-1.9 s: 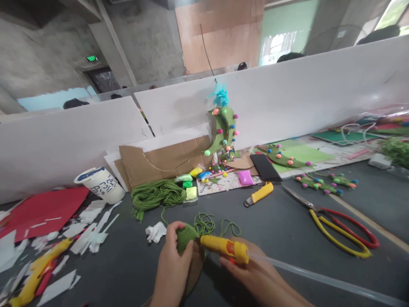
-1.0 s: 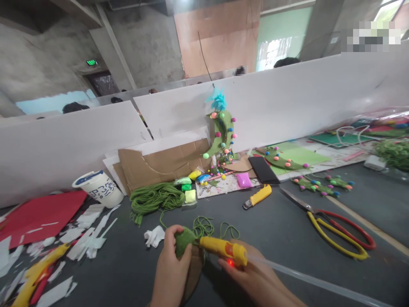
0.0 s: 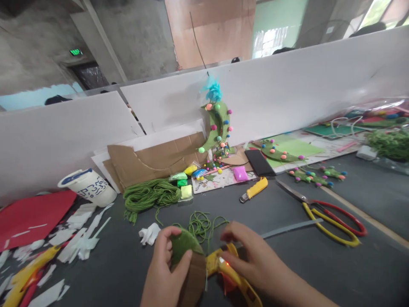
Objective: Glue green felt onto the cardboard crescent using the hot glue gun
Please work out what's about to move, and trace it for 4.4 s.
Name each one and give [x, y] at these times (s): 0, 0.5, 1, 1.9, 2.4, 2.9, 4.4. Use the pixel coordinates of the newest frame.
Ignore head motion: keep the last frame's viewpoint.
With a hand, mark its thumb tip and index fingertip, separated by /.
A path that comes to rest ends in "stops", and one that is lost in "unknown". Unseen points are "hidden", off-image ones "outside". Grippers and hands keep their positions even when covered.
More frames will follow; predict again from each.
cardboard crescent partly wrapped in green yarn: [191, 266] [206, 276] [207, 280] [210, 280] [201, 273] [206, 295] [219, 281]
yellow hot glue gun: [226, 267] [233, 278] stops
left hand: [188, 248]/[179, 235] [201, 261]/[199, 245] [203, 262]/[199, 247] [206, 264]/[206, 254] [204, 267]/[197, 236] [187, 246]/[199, 242] [201, 268]/[210, 254]
right hand: [225, 259]/[222, 250] [224, 262]/[221, 267] [221, 256]/[216, 262] [219, 273]/[217, 278] [217, 297]/outside [218, 273]/[216, 284] [230, 257]/[227, 263]

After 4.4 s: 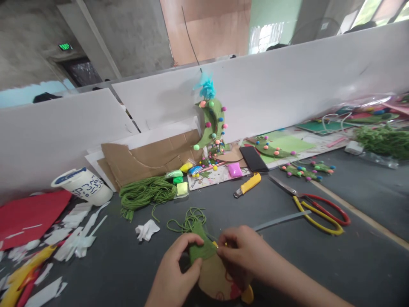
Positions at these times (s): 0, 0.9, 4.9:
cardboard crescent partly wrapped in green yarn: [212, 271] [176, 223] [168, 224]
yellow hot glue gun: [233, 281] [215, 259] [210, 268]
loose strand of green yarn: [194, 218] [197, 227] [197, 227]
left hand: [195, 260]/[203, 247] [162, 227]/[159, 220] [154, 228]/[151, 219]
right hand: [223, 249]/[220, 255] [227, 255]/[236, 260] [229, 283]/[215, 274]

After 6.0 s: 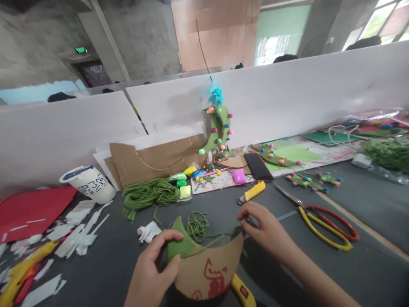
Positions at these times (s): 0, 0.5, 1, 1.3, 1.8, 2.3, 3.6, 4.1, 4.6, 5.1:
cardboard crescent partly wrapped in green yarn: [206, 269] [210, 280] [212, 281] [212, 282] [214, 280] [212, 279] [211, 285] [211, 285] [214, 289] [217, 290]
left hand: [175, 256]/[179, 240] [189, 270]/[201, 253] [192, 269]/[202, 253] [190, 271]/[202, 253] [196, 266]/[205, 250] [202, 255]/[204, 239] [200, 264]/[204, 241] [203, 265]/[207, 243] [203, 267]/[204, 244] [207, 264]/[207, 243]
right hand: [244, 224]/[241, 222] [223, 264]/[220, 263] [224, 262]/[221, 265] [223, 259]/[216, 263] [225, 258]/[218, 266] [222, 261]/[217, 265] [222, 265]/[217, 270] [222, 266]/[216, 269] [221, 270]/[218, 274] [222, 271]/[219, 270]

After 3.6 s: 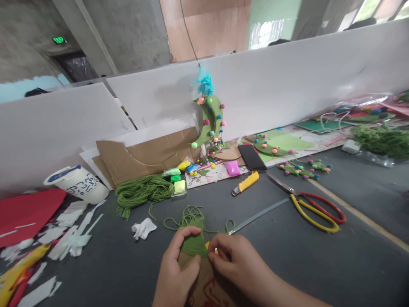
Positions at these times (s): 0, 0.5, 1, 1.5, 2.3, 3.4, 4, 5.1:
cardboard crescent partly wrapped in green yarn: [204, 277] [204, 277] [206, 281] [209, 281] [211, 276] [212, 269] [210, 270] [200, 270]
left hand: [194, 257]/[198, 235] [196, 258]/[200, 237] [196, 260]/[196, 238] [199, 257]/[199, 237] [190, 246]/[193, 229] [184, 233]/[179, 221] [199, 240]/[192, 227] [193, 252]/[209, 227]
right hand: [215, 257]/[210, 261] [216, 258]/[210, 261] [214, 262]/[211, 266] [214, 263]/[212, 262] [219, 260]/[217, 259] [218, 250]/[221, 249] [214, 254]/[217, 255] [215, 250]/[215, 255]

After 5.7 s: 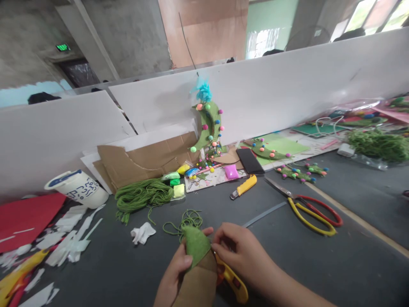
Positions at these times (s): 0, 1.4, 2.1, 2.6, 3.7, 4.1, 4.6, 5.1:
cardboard crescent partly wrapped in green yarn: [199, 273] [206, 269] [201, 270] [201, 265] [200, 271] [204, 268] [199, 273] [198, 273]
left hand: [192, 256]/[208, 230] [207, 256]/[211, 246] [190, 241]/[185, 249] [196, 242]/[195, 238] [205, 247]/[200, 239] [207, 243]/[201, 235] [203, 250]/[197, 241] [203, 251]/[197, 242]
right hand: [217, 247]/[218, 253] [215, 241]/[218, 245] [213, 241]/[216, 245] [212, 239]/[215, 245] [212, 243]/[214, 248] [215, 243]/[215, 247] [210, 252]/[210, 255] [210, 251]/[210, 253]

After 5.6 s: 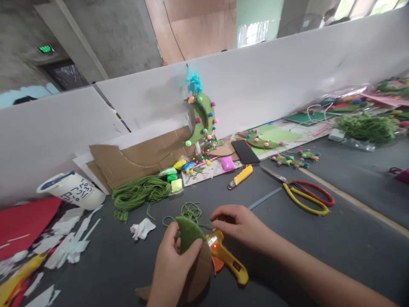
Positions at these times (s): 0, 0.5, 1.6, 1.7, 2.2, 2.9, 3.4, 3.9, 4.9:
cardboard crescent partly wrapped in green yarn: [195, 262] [199, 263] [200, 247] [200, 250] [201, 259] [206, 236] [206, 236] [205, 242] [198, 234]
left hand: [199, 239]/[192, 234] [202, 244]/[195, 231] [181, 238]/[192, 233] [183, 237]/[194, 235] [185, 239]/[196, 239] [194, 231]/[191, 233] [193, 232]/[190, 237] [197, 235]/[195, 223] [182, 239]/[184, 221]
right hand: [213, 227]/[210, 226] [212, 241]/[212, 246] [204, 258]/[203, 262] [205, 252]/[205, 258] [210, 241]/[208, 239] [215, 222]/[217, 228] [216, 223]/[216, 229] [215, 229]/[215, 234] [220, 232]/[212, 225]

